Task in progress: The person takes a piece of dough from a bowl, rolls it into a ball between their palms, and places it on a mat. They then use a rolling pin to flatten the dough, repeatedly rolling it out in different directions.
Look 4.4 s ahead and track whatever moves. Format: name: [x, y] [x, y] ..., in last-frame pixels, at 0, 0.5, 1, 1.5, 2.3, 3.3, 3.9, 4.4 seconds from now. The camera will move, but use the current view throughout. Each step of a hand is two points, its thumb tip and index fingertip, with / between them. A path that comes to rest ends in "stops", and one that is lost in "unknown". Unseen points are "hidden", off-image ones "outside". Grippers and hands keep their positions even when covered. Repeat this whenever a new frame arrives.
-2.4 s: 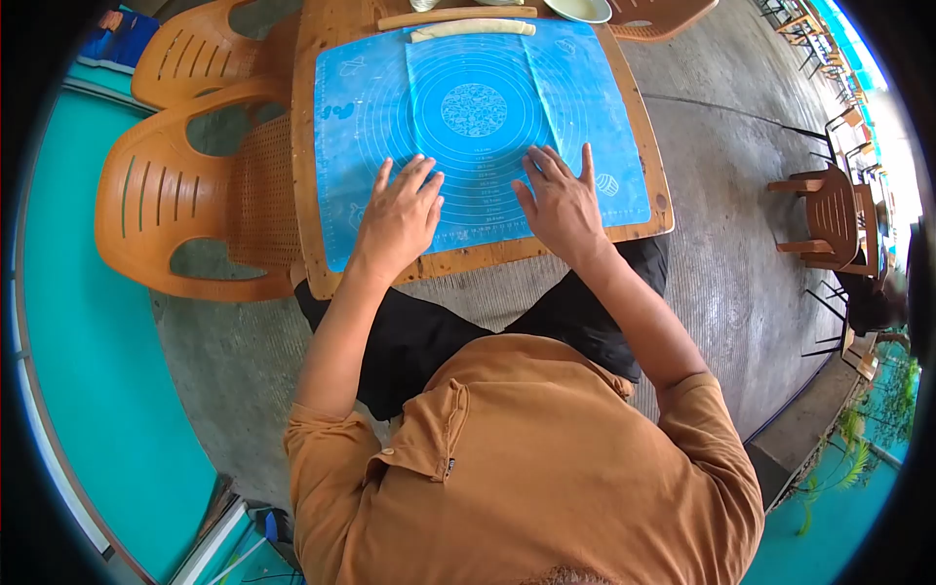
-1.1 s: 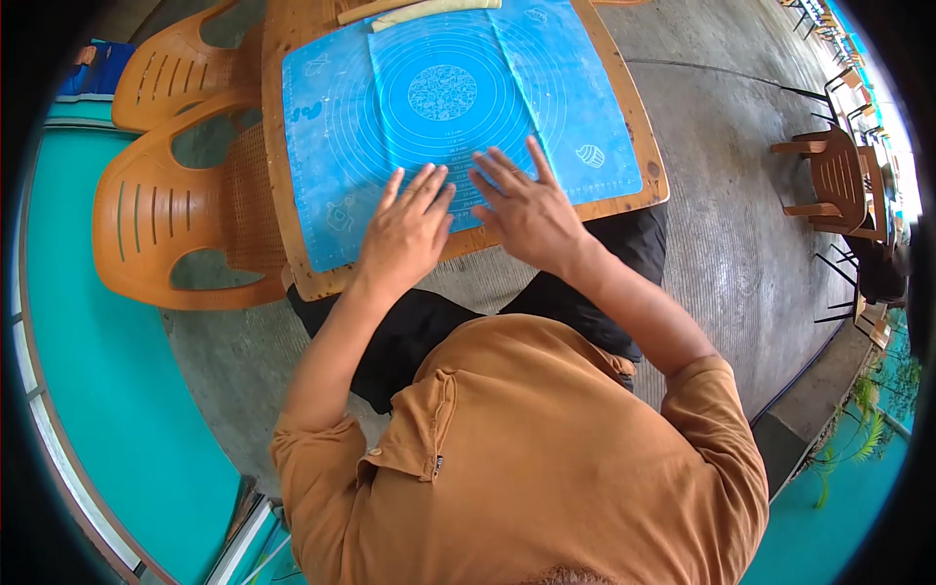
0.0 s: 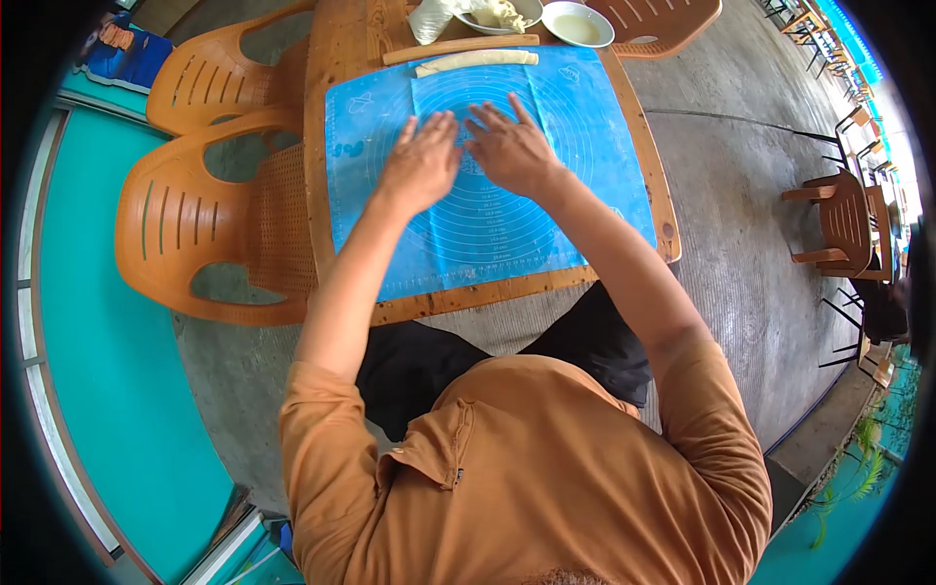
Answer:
left hand: [453, 142]/[442, 118] [444, 123]/[445, 97] [451, 109]/[464, 81] [436, 108]/[444, 85] [404, 161]/[387, 147] [430, 118]/[415, 103] [463, 118]/[456, 99] [450, 140]/[440, 117]
right hand: [471, 137]/[475, 112] [480, 111]/[480, 95] [497, 100]/[499, 82] [509, 89]/[514, 74] [544, 135]/[545, 116] [497, 113]/[499, 102] [514, 121]/[511, 104] [574, 28]/[577, 22]

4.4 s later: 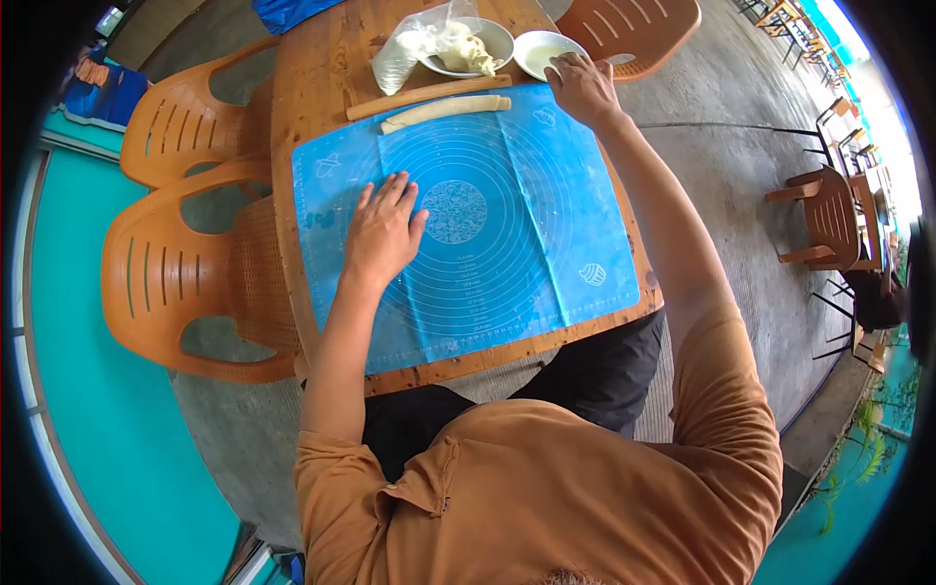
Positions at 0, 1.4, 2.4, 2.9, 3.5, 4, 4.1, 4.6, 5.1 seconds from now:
left hand: [422, 207]/[410, 182] [344, 258]/[339, 236] [426, 230]/[414, 198] [392, 279]/[373, 251] [408, 346]/[388, 317] [434, 369]/[416, 339] [411, 356]/[386, 329] [434, 327]/[410, 291] [398, 280]/[366, 250]
right hand: [548, 65]/[552, 57] [455, 157]/[465, 149] [492, 223]/[498, 192] [542, 247]/[550, 219] [546, 323]/[553, 290] [529, 347]/[534, 315] [547, 322]/[555, 290] [504, 303]/[511, 266] [539, 240]/[553, 207]

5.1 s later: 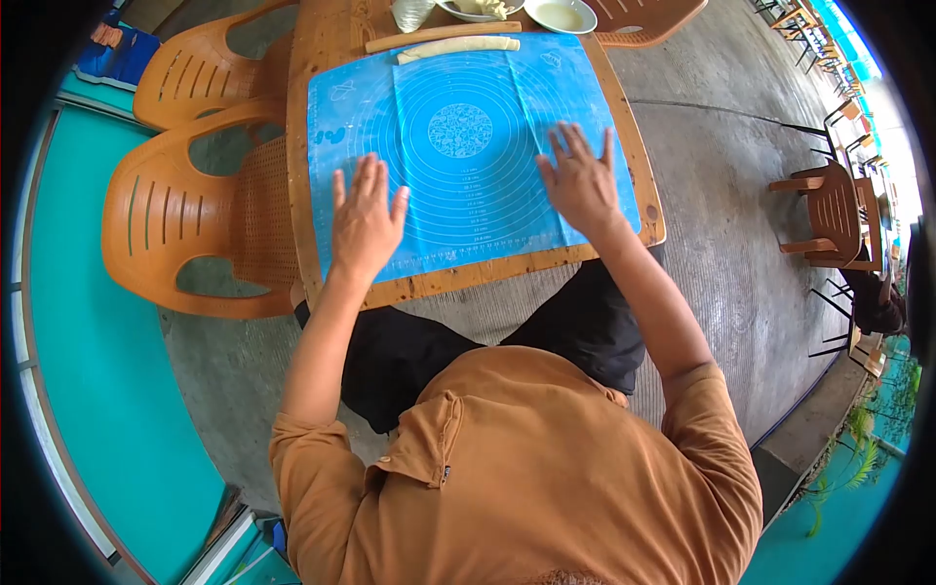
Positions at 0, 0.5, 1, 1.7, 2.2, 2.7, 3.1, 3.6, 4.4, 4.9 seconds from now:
left hand: [402, 186]/[372, 159] [394, 155]/[369, 134] [432, 124]/[422, 102] [458, 122]/[453, 110] [435, 138]/[431, 122] [441, 29]/[437, 26] [476, 13]/[471, 15] [475, 10]/[470, 10] outside outside
right hand: [542, 154]/[556, 128] [537, 128]/[544, 105] [516, 98]/[526, 78] outside [474, 10]/outside [482, 6]/outside [473, 4]/[491, 1] outside outside outside

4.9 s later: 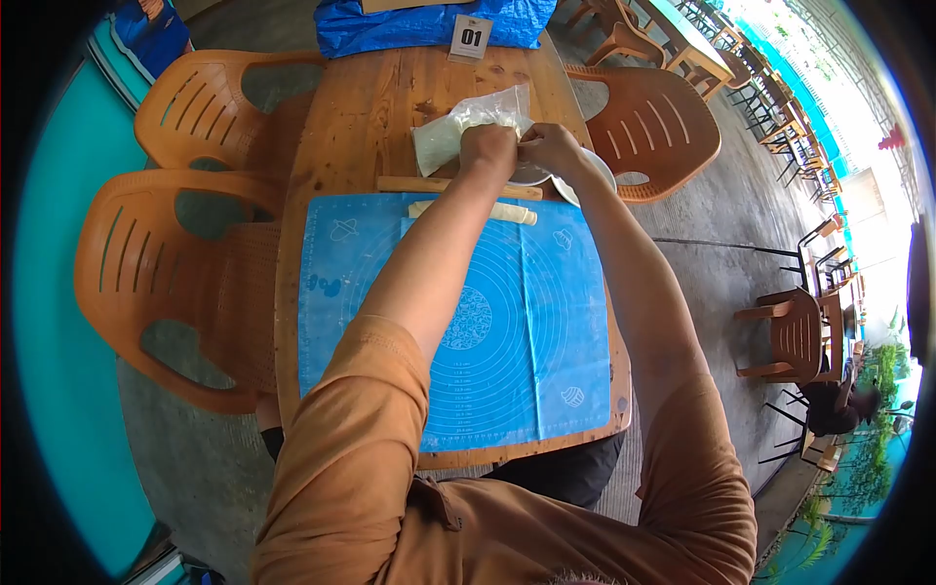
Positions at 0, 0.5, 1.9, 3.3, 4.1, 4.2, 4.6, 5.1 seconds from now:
small pale dough ball: hidden [525, 148] [550, 159] hidden hidden hidden [436, 488] [459, 446]
left hand: [505, 150]/[501, 146] [509, 152]/[502, 147] [525, 155]/[506, 150] [463, 315]/[502, 273] [434, 450]/[459, 391] [400, 439]/[441, 380] [364, 448]/[386, 365] [431, 384]/[481, 370]
right hand: [511, 152]/[525, 145] [518, 159]/[531, 138] [540, 146]/[541, 143] [474, 395]/[494, 319] [439, 468]/[435, 387] [442, 448]/[448, 381] [440, 507]/[450, 435] [459, 410]/[464, 335]

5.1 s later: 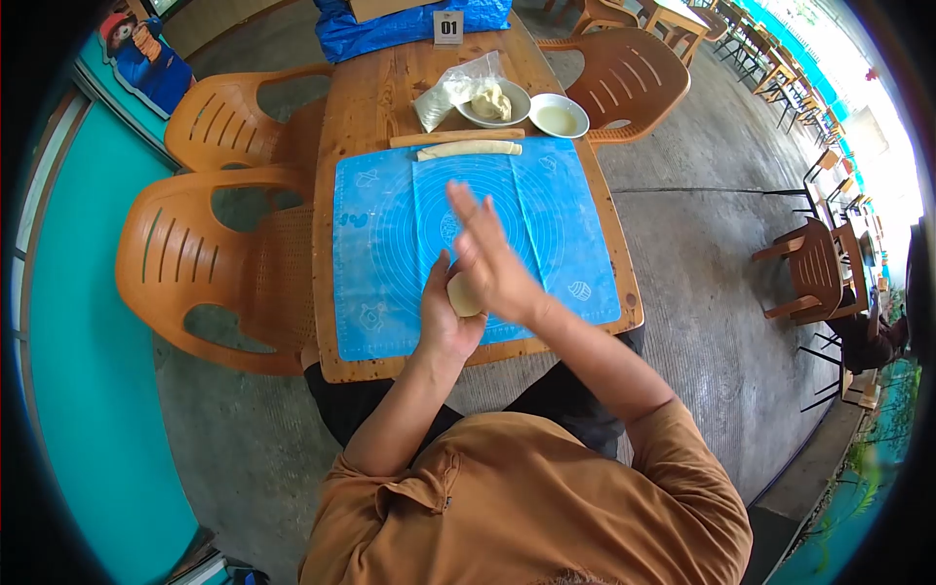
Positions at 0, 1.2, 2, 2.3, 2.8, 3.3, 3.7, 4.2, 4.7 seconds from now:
small pale dough ball: [467, 294] [430, 246] [413, 245] [427, 253] [435, 265] [447, 282] [461, 301] [471, 283] [480, 267]
left hand: [439, 245]/[478, 231] [398, 210]/[436, 194] [384, 226]/[412, 219] [396, 232]/[434, 222] [409, 232]/[450, 197] [451, 263]/[480, 207] [384, 271]/[412, 175] [439, 256]/[466, 179] [424, 240]/[476, 202]
right hand: [456, 238]/[455, 188] [525, 165]/[515, 163] [424, 366]/[407, 315] [435, 332]/[427, 275] [447, 269]/[436, 234] [473, 272]/[480, 194] [475, 297]/[477, 222] [454, 312]/[459, 225] [500, 241]/[495, 167]

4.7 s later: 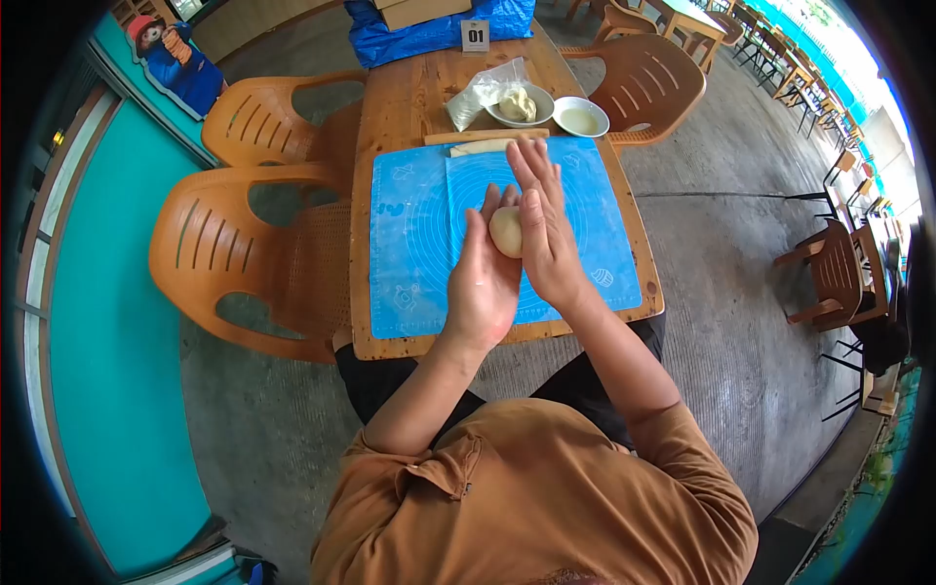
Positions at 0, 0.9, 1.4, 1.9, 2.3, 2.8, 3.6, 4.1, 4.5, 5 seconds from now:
small pale dough ball: [509, 231] [501, 252] [488, 286] [500, 276] [512, 266] hidden hidden [486, 285] [517, 260] [479, 295]
left hand: [460, 206]/[505, 179] [483, 204]/[505, 188] [437, 199]/[485, 185] [476, 239]/[526, 195] [468, 238]/[503, 192] [447, 237]/[471, 177] [491, 257]/[519, 221] [452, 224]/[505, 210] [435, 222]/[500, 201] [445, 228]/[475, 206]
right hand: [526, 203]/[521, 145] [511, 250]/[517, 221] [493, 282]/[489, 231] [491, 260]/[493, 170] [520, 229]/[533, 153] [474, 329]/[468, 235] [516, 263]/[532, 199] [508, 300]/[507, 257] [529, 251]/[522, 230] [484, 307]/[480, 250]

